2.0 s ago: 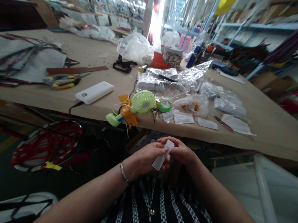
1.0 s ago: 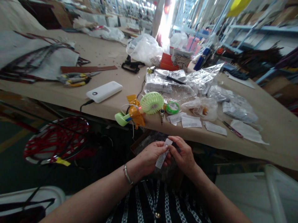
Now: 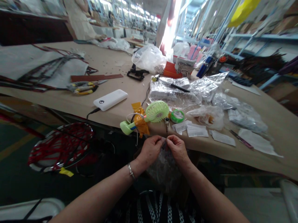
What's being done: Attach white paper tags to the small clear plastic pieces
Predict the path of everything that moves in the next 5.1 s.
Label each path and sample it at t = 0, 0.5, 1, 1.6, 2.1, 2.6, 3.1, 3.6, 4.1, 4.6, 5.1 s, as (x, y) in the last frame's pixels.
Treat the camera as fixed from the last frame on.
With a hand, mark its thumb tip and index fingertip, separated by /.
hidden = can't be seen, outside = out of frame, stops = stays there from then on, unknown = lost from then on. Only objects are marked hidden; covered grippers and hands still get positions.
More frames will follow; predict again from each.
white paper tag: hidden hidden hidden hidden hidden (182, 127) (176, 150) (175, 155) (178, 157) (179, 156) (177, 157)
white paper tag: hidden hidden hidden hidden hidden hidden hidden (197, 132) (195, 139) hidden hidden
left hand: (163, 141)/(165, 144) (164, 133)/(167, 137) (165, 135)/(167, 140) (162, 141)/(165, 143) (160, 149)/(163, 149) (168, 151)/(170, 155) (180, 143)/(182, 145) (180, 147)/(181, 149) (183, 148)/(186, 150) (187, 150)/(186, 152) (181, 149)/(183, 151)
right hand: (166, 140)/(167, 142) (168, 134)/(168, 136) (169, 135)/(168, 136) (177, 136)/(175, 134) (183, 121)/(182, 120) (182, 136)/(178, 134) (181, 159)/(177, 158) (196, 140)/(193, 136) (197, 146)/(193, 144) (181, 164)/(177, 164) (214, 146)/(216, 138)

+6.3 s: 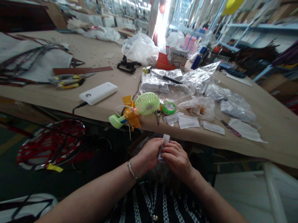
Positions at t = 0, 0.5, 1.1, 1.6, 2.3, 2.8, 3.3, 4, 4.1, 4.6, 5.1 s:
white paper tag: (164, 146) (164, 152) (164, 157) (161, 157) (155, 151) (155, 134) (155, 132) (156, 134) (156, 135) hidden hidden
white paper tag: hidden hidden hidden hidden hidden hidden hidden hidden hidden (171, 119) (170, 129)
left hand: (168, 140)/(168, 143) (169, 143)/(172, 146) (171, 149)/(172, 153) (170, 149)/(170, 154) (162, 142)/(163, 148) (155, 134)/(158, 136) (155, 126)/(157, 130) (155, 130)/(158, 132) (154, 131)/(158, 133) (155, 138)/(159, 136) (166, 134)/(169, 137)
right hand: (164, 156)/(161, 158) (172, 146)/(172, 141) (169, 150)/(165, 141) (167, 149)/(164, 140) (162, 140)/(163, 142) (158, 131)/(159, 134) (158, 126)/(159, 128) (159, 130)/(158, 131) (161, 131)/(159, 131) (170, 129)/(169, 123) (173, 135)/(169, 135)

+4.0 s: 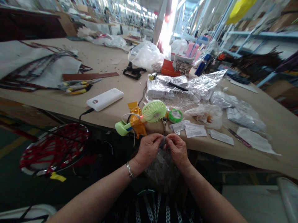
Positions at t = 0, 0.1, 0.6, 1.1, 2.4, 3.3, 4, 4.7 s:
white paper tag: hidden hidden (178, 127) (178, 138) (176, 154) (176, 156) stops
white paper tag: hidden hidden hidden hidden hidden (221, 135) (183, 156) hidden
left hand: (161, 138)/(165, 141) (161, 139)/(164, 141) (161, 146)/(165, 144) (173, 143)/(176, 147) (184, 148)/(183, 150) (180, 148)/(182, 150) (181, 150)/(183, 152) (182, 151)/(182, 153)
right hand: (166, 138)/(165, 139) (168, 140)/(166, 140) (177, 137)/(176, 131) (181, 145)/(177, 144) (177, 163)/(173, 164) (213, 144)/(214, 137) (188, 160)/(184, 159) (175, 166)/(169, 166)

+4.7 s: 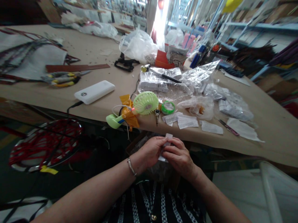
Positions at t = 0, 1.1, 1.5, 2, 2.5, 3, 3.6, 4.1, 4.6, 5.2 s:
white paper tag: (165, 147) (163, 157) (164, 163) (160, 156) (155, 151) (154, 135) (155, 133) (154, 134) (153, 137) hidden
left hand: (172, 141)/(173, 143) (171, 151)/(171, 154) (173, 158)/(174, 161) (168, 150)/(167, 156) (162, 145)/(163, 150) (153, 135)/(156, 137) (154, 126)/(156, 130) (154, 129)/(157, 132) (152, 135)/(155, 138) (151, 143)/(154, 145)
right hand: (166, 155)/(161, 155) (169, 148)/(167, 143) (171, 158)/(168, 155) (168, 148)/(165, 140) (162, 140)/(163, 143) (156, 132)/(157, 134) (157, 126)/(157, 127) (158, 128)/(157, 130) (164, 130)/(161, 128) (172, 120)/(171, 119)

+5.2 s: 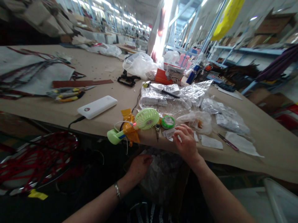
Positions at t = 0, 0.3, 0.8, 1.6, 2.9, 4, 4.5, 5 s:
white paper tag: hidden (171, 133) (171, 133) (165, 160) (167, 165) (165, 168) (163, 164) (162, 167)
left hand: (151, 159)/(155, 161) (154, 160)/(158, 162) (160, 157)/(163, 161) (173, 154)/(176, 154) (172, 158)/(173, 159) (170, 160)/(172, 162) (169, 161)/(169, 160) (168, 160)/(169, 162)
right hand: (173, 135)/(172, 134) (170, 144)/(167, 139) (172, 140)/(170, 142) (169, 170)/(165, 172) (169, 173)/(165, 174) (212, 151)/(209, 148) (164, 176)/(159, 177) (167, 179)/(163, 173)

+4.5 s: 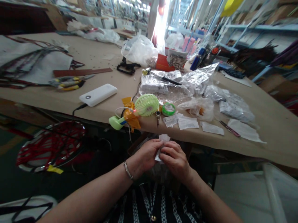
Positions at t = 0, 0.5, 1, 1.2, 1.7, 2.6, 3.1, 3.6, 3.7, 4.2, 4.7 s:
white paper tag: (162, 147) (161, 150) (165, 161) (166, 163) (163, 157) (160, 156) (157, 138) (155, 134) (155, 134) (155, 134) (155, 136)
left hand: (168, 145)/(168, 144) (167, 144)/(168, 145) (173, 155)/(174, 160) (174, 156)/(175, 160) (171, 151)/(170, 154) (168, 149)/(168, 153) (159, 141)/(160, 145) (155, 129)/(156, 134) (155, 128)/(157, 133) (155, 128)/(157, 134) (154, 133)/(158, 137)
right hand: (162, 157)/(158, 158) (165, 160)/(161, 154) (172, 158)/(164, 147) (171, 157)/(165, 151) (168, 149)/(165, 138) (166, 143)/(166, 145) (159, 136)/(160, 138) (158, 128)/(158, 131) (158, 128)/(158, 130) (159, 128)/(158, 130) (159, 133)/(158, 134)

